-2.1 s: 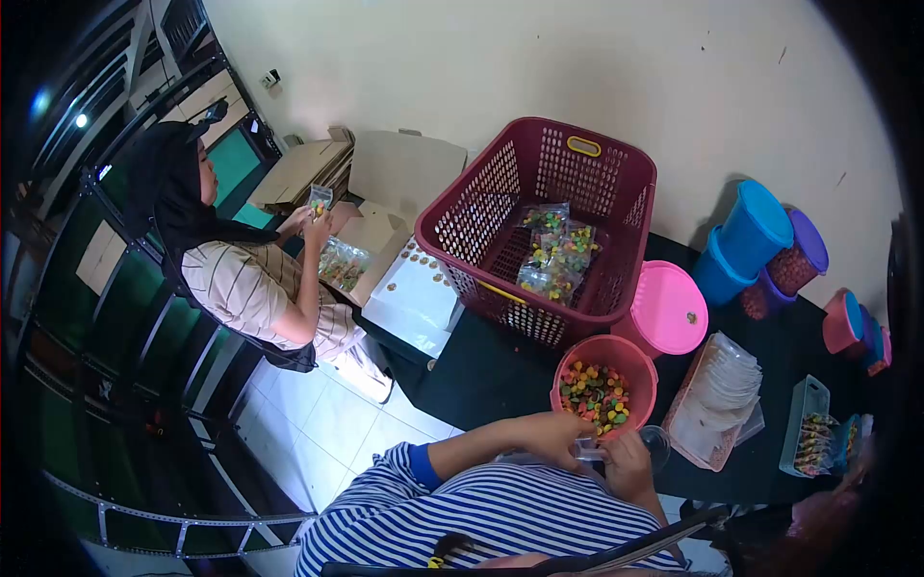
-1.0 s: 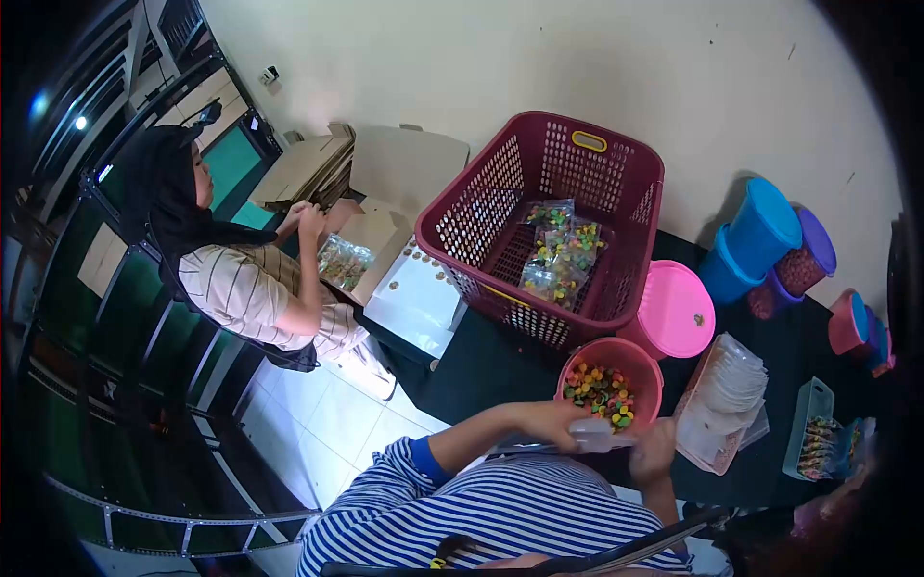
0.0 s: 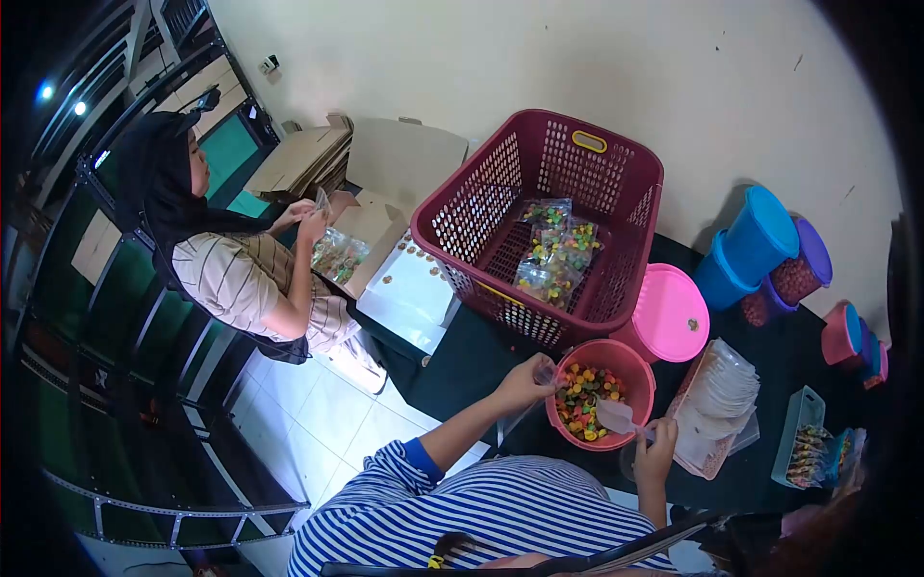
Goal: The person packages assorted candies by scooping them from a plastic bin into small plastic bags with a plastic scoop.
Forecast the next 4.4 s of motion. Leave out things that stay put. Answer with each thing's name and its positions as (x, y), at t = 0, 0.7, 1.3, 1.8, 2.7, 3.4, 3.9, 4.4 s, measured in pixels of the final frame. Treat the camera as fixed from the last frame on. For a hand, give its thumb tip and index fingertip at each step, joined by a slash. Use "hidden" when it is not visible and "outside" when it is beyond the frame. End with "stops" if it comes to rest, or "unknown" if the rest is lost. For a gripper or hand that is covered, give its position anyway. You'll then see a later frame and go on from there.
translucent plastic scoop: (622, 420) (633, 414) (616, 406) (626, 394) (588, 433) (633, 404) (610, 415) (605, 410)
small clear zip bag: (539, 384) (574, 395) (577, 390) (568, 388) (588, 401) (565, 392) (576, 392) (577, 386)
coral plastic bin of assorted candies: (601, 394) (632, 399) (635, 406) (622, 400) (617, 413) (610, 412) (622, 403) (625, 401)
left hand: (561, 388)/(553, 370) (586, 407)/(586, 377) (596, 404)/(588, 375) (581, 401)/(575, 375) (593, 410)/(600, 376) (582, 400)/(575, 379) (598, 400)/(588, 384) (598, 397)/(590, 381)
right hand: (639, 432)/(650, 429) (644, 439)/(647, 433) (627, 433)/(626, 430) (631, 424)/(631, 410) (590, 444)/(587, 435) (633, 437)/(629, 421) (603, 439)/(600, 430) (621, 428)/(614, 416)

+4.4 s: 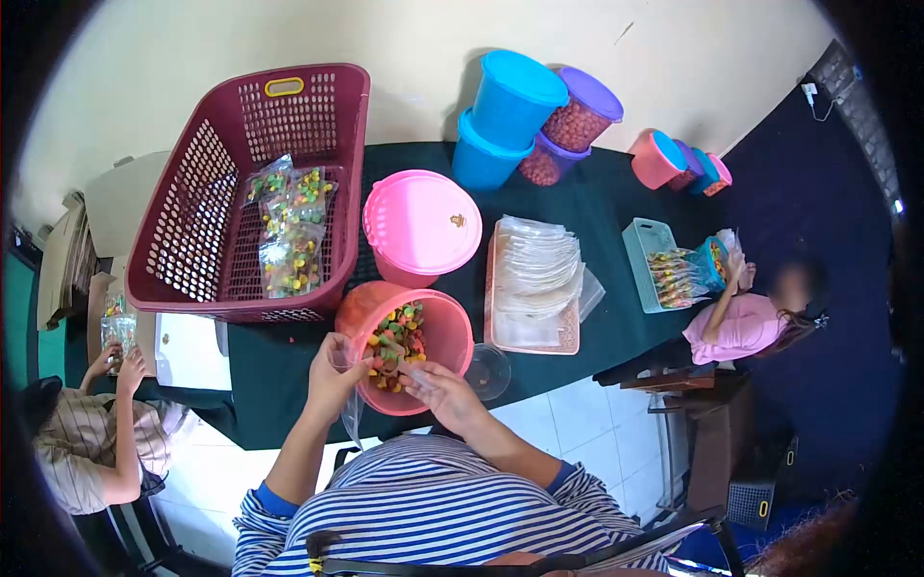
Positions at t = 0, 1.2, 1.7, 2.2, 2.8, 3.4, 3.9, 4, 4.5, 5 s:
translucent plastic scoop: (399, 362) (448, 326) (442, 327) (435, 351) (439, 352) stops
small clear zip bag: (344, 362) (348, 391) (379, 377) (397, 381) (410, 378) stops
left hand: (373, 361)/(356, 348) (375, 393)/(326, 351) (401, 386)/(368, 342) (417, 395)/(386, 338) (425, 395)/(401, 336) unknown
right hand: (426, 372)/(413, 362) (497, 325)/(483, 321) (491, 313)/(480, 310) (475, 322)/(467, 320) (472, 318)/(475, 319) (480, 314)/(484, 314) (479, 316)/(483, 315) (479, 315)/(483, 315) (480, 316)/(484, 316) (479, 323)/(480, 323)

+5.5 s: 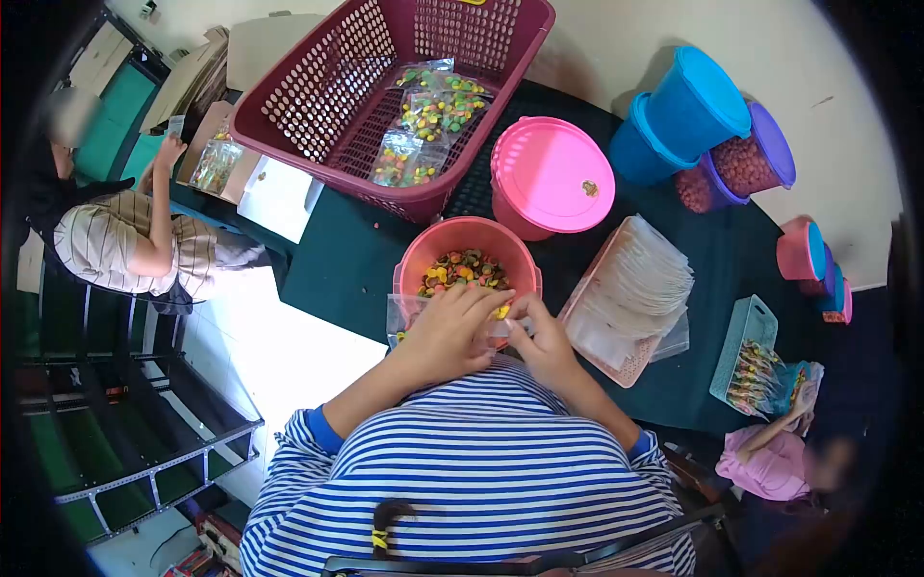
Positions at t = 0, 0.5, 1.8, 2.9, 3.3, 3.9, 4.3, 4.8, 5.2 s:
translucent plastic scoop: (505, 319) (503, 331) (519, 325) (517, 294) (493, 319) (510, 286) (528, 278) (518, 300) (511, 314)
small clear zip bag: (484, 326) (494, 332) (504, 326) (391, 282) (423, 285) (412, 284) (430, 292) (461, 315) (476, 323)
coral plastic bin of assorted candies: (468, 283) (468, 283) (468, 283) (468, 283) (493, 291) (487, 284) (473, 284) stops
left hand: (491, 351)/(510, 293) (488, 354)/(503, 300) (492, 353)/(505, 292) (398, 298)/(379, 264) (442, 297)/(430, 263) (430, 296)/(414, 263) (429, 318)/(421, 260) (464, 342)/(459, 287) (471, 348)/(474, 289)
right hand: (508, 324)/(509, 316) (517, 334)/(521, 328) (559, 331)/(566, 322) (545, 305)/(545, 292) (507, 325)/(505, 317) (552, 297)/(541, 290) (587, 281)/(570, 279) (578, 280)/(565, 283) (572, 284)/(563, 286)

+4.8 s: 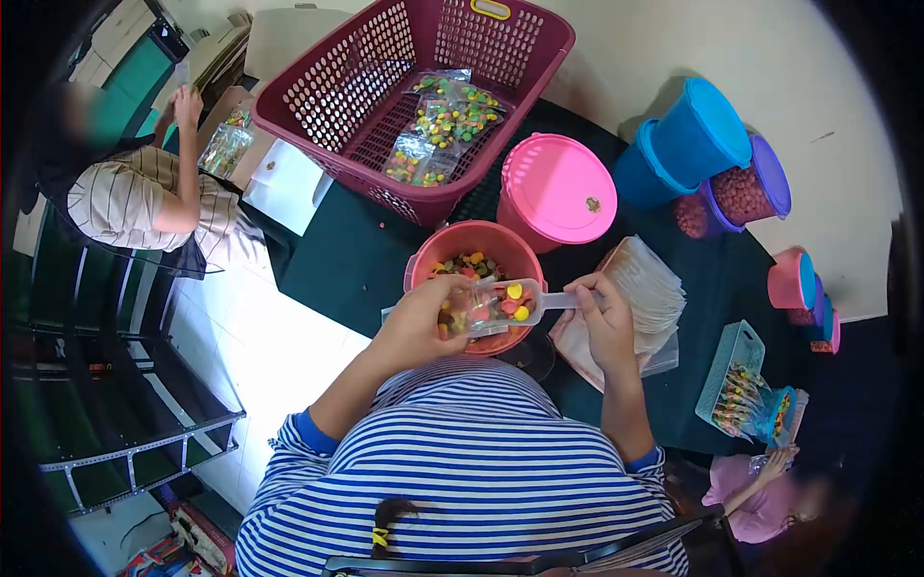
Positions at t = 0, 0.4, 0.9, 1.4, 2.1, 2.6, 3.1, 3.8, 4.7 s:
translucent plastic scoop: (523, 301) (516, 313) (521, 319) (532, 313) (532, 316) (565, 300) (563, 304) (543, 303) (534, 321)
small clear zip bag: (466, 312) (480, 321) (500, 328) (494, 326) (492, 328) (465, 313) (393, 293) (477, 317) (404, 329)
left hand: (467, 338)/(466, 285) (474, 345)/(481, 288) (494, 357)/(508, 287) (491, 356)/(507, 292) (489, 359)/(504, 294) (476, 344)/(480, 274) (394, 295)/(391, 228) (488, 342)/(489, 278) (384, 322)/(383, 246)
right hand: (581, 286)/(568, 288) (575, 288)/(567, 290) (571, 292)/(561, 298) (596, 285)/(584, 292) (595, 284)/(584, 291) (639, 279)/(624, 284) (627, 290)/(615, 293) (613, 286)/(600, 289) (568, 322)/(564, 322)

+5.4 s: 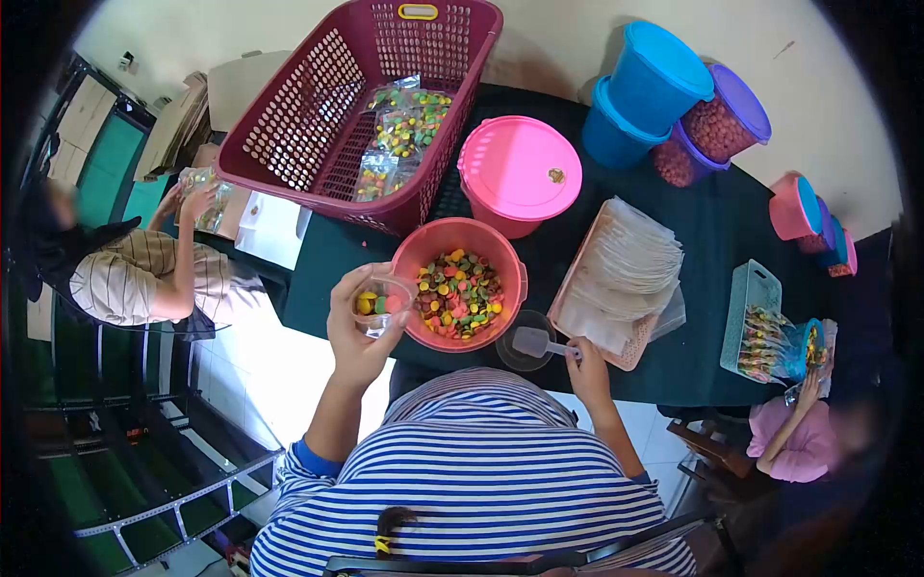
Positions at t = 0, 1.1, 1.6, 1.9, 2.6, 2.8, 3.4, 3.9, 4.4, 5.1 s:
small clear zip bag: (377, 303) (349, 319) (358, 312) (349, 306) (454, 330) (452, 330) (362, 291) (369, 306) (431, 290) (360, 291)
round pink lid with sticker: (520, 169) (479, 266) (450, 287) (453, 285) (447, 290) (447, 290) (457, 287) (503, 241) (566, 228) (521, 254)
left hand: (405, 311)/(369, 266) (363, 309)/(338, 280) (346, 298)/(324, 272) (315, 293)/(318, 256) (433, 321)/(430, 304) (439, 325)/(431, 296) (381, 313)/(362, 271) (376, 332)/(365, 295) (406, 316)/(415, 289) (383, 309)/(362, 278)
right hand: (571, 349)/(575, 346) (488, 335)/(489, 325) (473, 353)/(469, 344) (478, 350)/(477, 341) (474, 319)/(474, 302) (480, 311)/(475, 300) (490, 349)/(489, 340) (546, 296)/(553, 288) (589, 290)/(592, 286) (530, 324)/(540, 318)

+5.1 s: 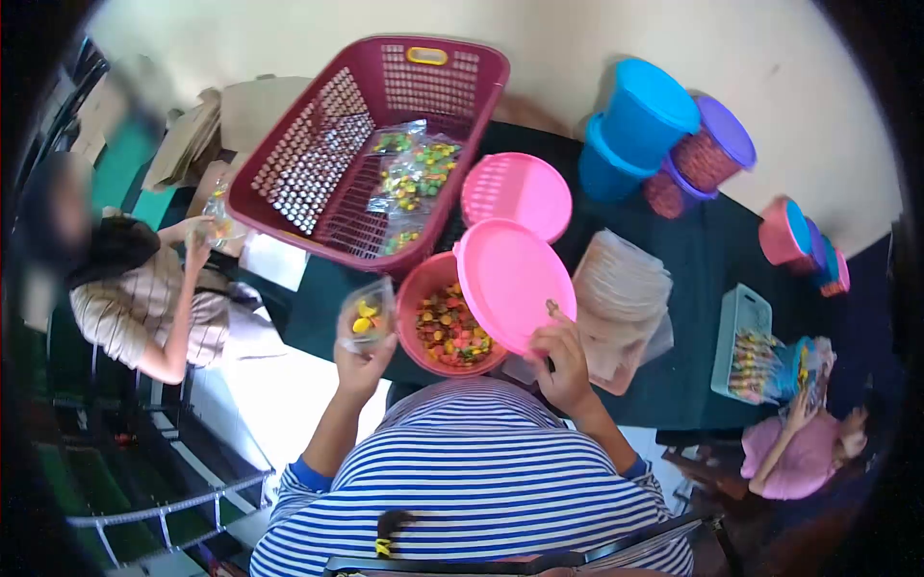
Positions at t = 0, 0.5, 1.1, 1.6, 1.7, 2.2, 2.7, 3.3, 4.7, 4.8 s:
small clear zip bag: (367, 317) (370, 331) (318, 321) (370, 329) (380, 332) (461, 366) (454, 374) (454, 376) (467, 368) (467, 368)
round pink lid with sticker: (517, 287) (465, 321) (465, 318) (458, 320) stops
left hand: (388, 335)/(368, 305) (357, 351)/(370, 306) (285, 333)/(306, 303) (334, 334)/(358, 307) (354, 334)/(375, 316) (444, 361)/(443, 345) (438, 358)/(440, 352) (449, 363)/(444, 356) stops
right hand: (525, 351)/(535, 345) (496, 380)/(494, 371) (484, 382)/(482, 373) (481, 383)/(476, 375) (483, 383)/(478, 369) (476, 359)/(480, 344) (478, 364)/(481, 359) (476, 363)/(479, 358) (484, 345)/(491, 341) (486, 346)/(494, 343)

